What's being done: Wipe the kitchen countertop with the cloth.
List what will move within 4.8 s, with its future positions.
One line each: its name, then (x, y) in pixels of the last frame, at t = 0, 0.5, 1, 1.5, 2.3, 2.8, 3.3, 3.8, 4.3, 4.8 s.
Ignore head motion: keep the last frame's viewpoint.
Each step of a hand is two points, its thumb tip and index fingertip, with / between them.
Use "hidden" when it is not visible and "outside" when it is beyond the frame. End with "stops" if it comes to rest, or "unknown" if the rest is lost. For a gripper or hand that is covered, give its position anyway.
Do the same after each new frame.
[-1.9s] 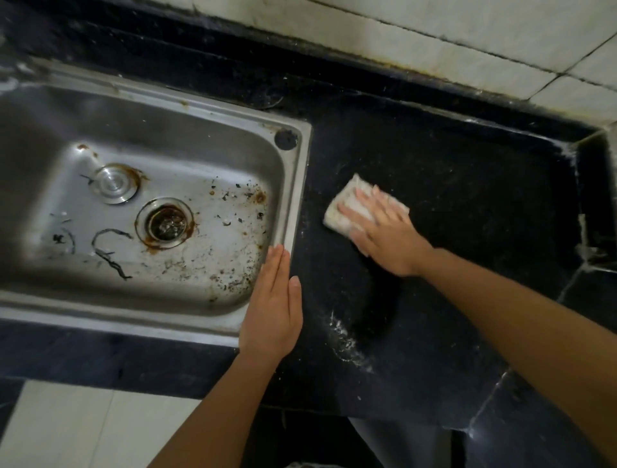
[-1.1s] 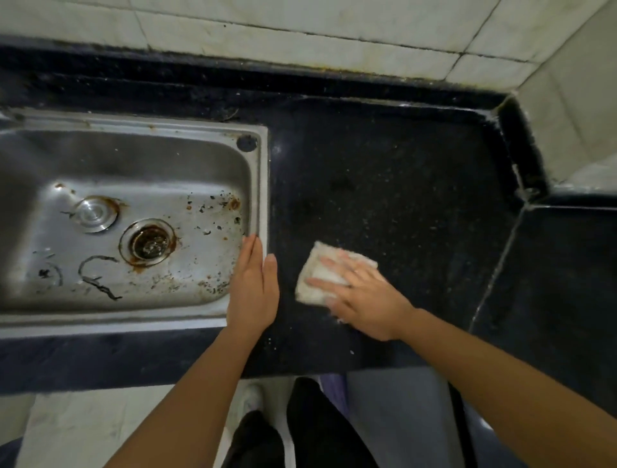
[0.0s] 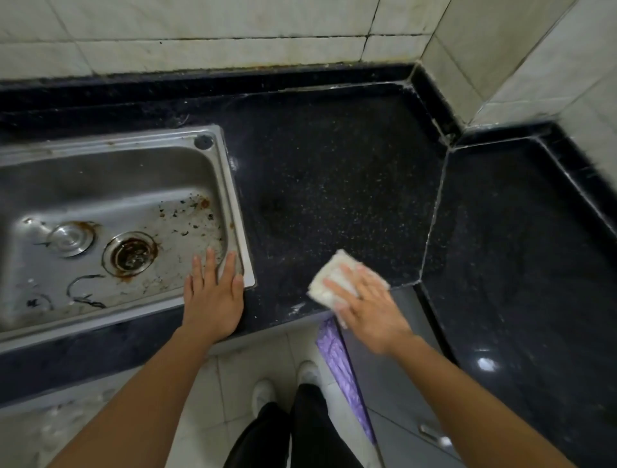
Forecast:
white cleaning cloth: (345, 284) (324, 290) (347, 293) (292, 269) (334, 255) (339, 172) (267, 160) (251, 147) (274, 256) (246, 318)
left hand: (238, 274)/(228, 247) (239, 273)/(230, 246) (240, 273)/(231, 248) (239, 271)/(230, 246) (239, 270)/(228, 245) (237, 270)/(228, 244) (236, 267)/(217, 245) (237, 268)/(218, 247) (236, 273)/(221, 249) (142, 331)/(135, 291)
right hand: (338, 302)/(328, 274) (312, 304)/(313, 279) (343, 314)/(334, 289) (281, 289)/(269, 262) (318, 266)/(318, 255) (323, 173)/(328, 158) (260, 172)/(251, 156) (237, 159)/(234, 140) (261, 277)/(258, 245) (228, 335)/(236, 293)

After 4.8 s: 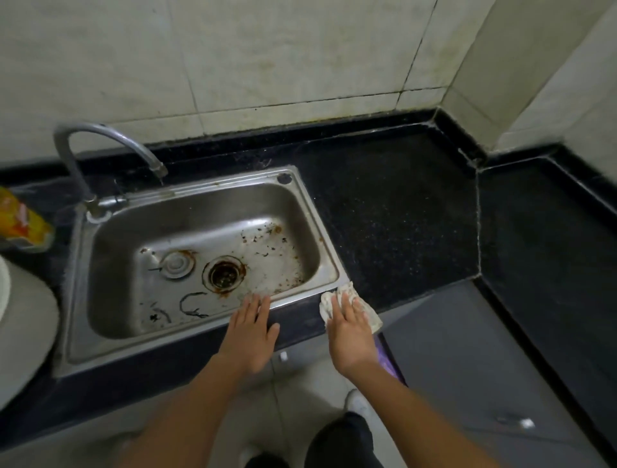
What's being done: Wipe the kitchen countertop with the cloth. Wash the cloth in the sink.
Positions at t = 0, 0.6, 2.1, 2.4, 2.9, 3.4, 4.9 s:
white cleaning cloth: (349, 308) (374, 257) (360, 313) (303, 252) (196, 215) (186, 212) (176, 210)
left hand: (277, 319)/(265, 290) (309, 296)/(306, 269) (316, 299)/(313, 271) (246, 273)/(247, 250) (131, 218)/(120, 200) (124, 183)/(116, 170) (149, 201)/(166, 211)
right hand: (336, 323)/(338, 289) (368, 267)/(362, 242) (374, 315)/(351, 307) (309, 255)/(297, 253) (199, 216)/(198, 211) (185, 209)/(180, 206) (177, 209)/(171, 201)

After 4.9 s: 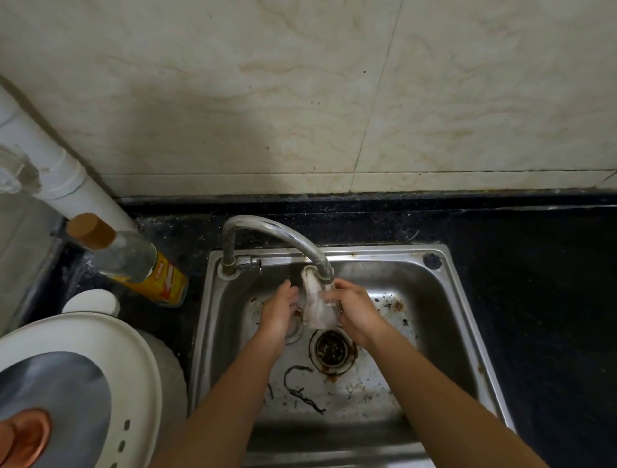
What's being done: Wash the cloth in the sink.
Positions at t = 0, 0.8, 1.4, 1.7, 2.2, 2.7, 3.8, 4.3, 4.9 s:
white cleaning cloth: (318, 300) (322, 305) (324, 302) (337, 306) (330, 309) (316, 312) (318, 310) (323, 311) (329, 309)
left hand: (291, 282)/(302, 289) (310, 286)/(319, 288) (312, 287)/(316, 284) (327, 294)/(328, 286) (316, 272)/(323, 277) (302, 275)/(309, 284) (304, 276)/(325, 289) (307, 298)/(330, 294) (321, 312)/(328, 298)
right hand: (320, 300)/(313, 286) (328, 306)/(315, 290) (336, 283)/(331, 282) (342, 291)/(341, 285) (332, 286)/(329, 287) (317, 289)/(317, 291) (345, 301)/(323, 298) (329, 286)/(328, 289) (347, 277)/(345, 285)

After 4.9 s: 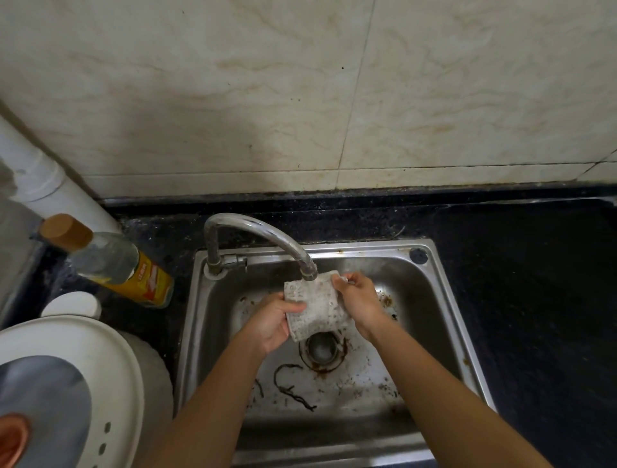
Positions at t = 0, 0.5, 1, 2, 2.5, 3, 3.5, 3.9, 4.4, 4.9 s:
white cleaning cloth: (315, 306) (325, 306) (308, 311) (309, 301) (316, 305) (312, 297) (332, 298) (315, 293) (301, 306) (309, 303)
left hand: (307, 309)/(314, 295) (301, 274)/(314, 289) (292, 287)/(300, 288) (299, 290)/(298, 291) (285, 277)/(299, 291) (289, 271)/(301, 279) (313, 262)/(319, 274) (308, 278)/(305, 272) (271, 264)/(284, 279) (299, 281)/(306, 282)
right hand: (333, 274)/(331, 282) (330, 289)/(331, 282) (307, 302)/(307, 294) (311, 293)/(308, 287) (314, 261)/(309, 275) (311, 261)/(302, 282) (326, 279)/(321, 285) (323, 270)/(316, 276) (290, 288)/(293, 280) (313, 261)/(310, 285)

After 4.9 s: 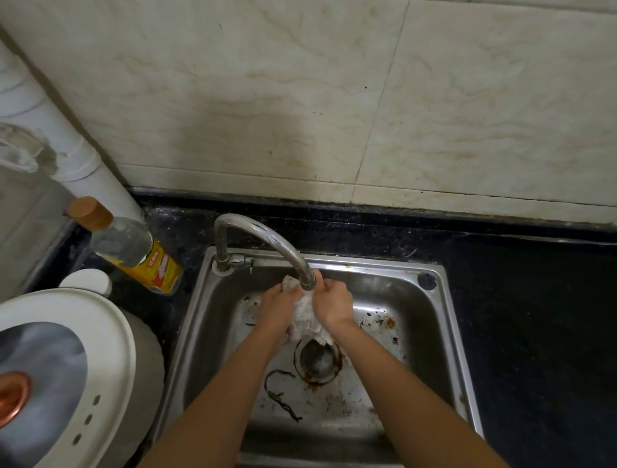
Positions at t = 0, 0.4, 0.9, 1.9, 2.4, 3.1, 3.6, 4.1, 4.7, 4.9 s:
white cleaning cloth: (306, 312) (310, 315) (308, 310) (301, 305) (294, 302) (293, 313) (296, 305) (300, 315) (305, 297) (304, 298)
left hand: (299, 289)/(306, 291) (290, 271)/(304, 286) (306, 297)/(309, 293) (289, 281)/(303, 287) (282, 282)/(291, 288) (272, 277)/(284, 287) (285, 278)/(296, 285) (285, 279)/(299, 298) (291, 274)/(300, 278) (287, 278)/(297, 282)
right hand: (316, 271)/(309, 294) (298, 306)/(297, 296) (326, 271)/(317, 301) (310, 275)/(306, 298) (307, 296)/(299, 287) (296, 281)/(290, 287) (300, 284)/(298, 296) (307, 288)/(305, 307) (328, 306)/(317, 294) (329, 309)/(321, 291)

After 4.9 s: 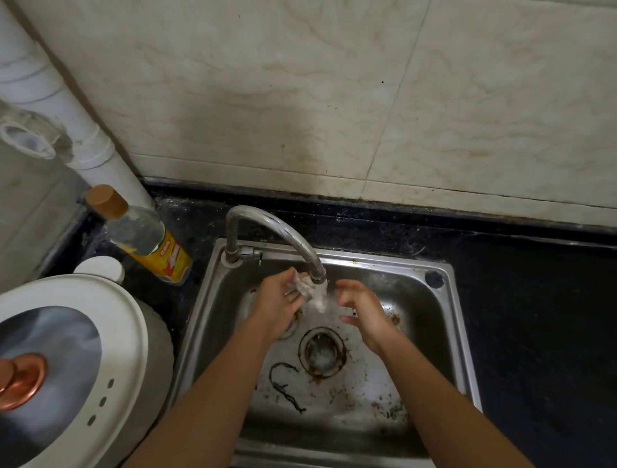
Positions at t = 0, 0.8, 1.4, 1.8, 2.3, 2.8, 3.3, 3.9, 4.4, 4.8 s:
white cleaning cloth: (312, 291) (305, 290) (318, 287) (329, 297) (320, 296) (320, 296) (319, 299) (323, 304) (315, 297) (314, 293)
left hand: (296, 271)/(306, 276) (292, 266)/(303, 281) (312, 288)/(322, 284) (316, 273)/(326, 286) (309, 275)/(310, 271) (314, 274)/(307, 269) (310, 272)/(318, 282) (319, 269)/(322, 282) (309, 271)/(318, 290) (303, 281)/(301, 280)
right hand: (337, 303)/(329, 286) (310, 279)/(303, 295) (328, 278)/(327, 288) (336, 279)/(326, 274) (327, 282)/(318, 291) (320, 275)/(332, 297) (325, 276)/(313, 285) (330, 268)/(323, 284) (324, 274)/(317, 292) (327, 282)/(322, 278)

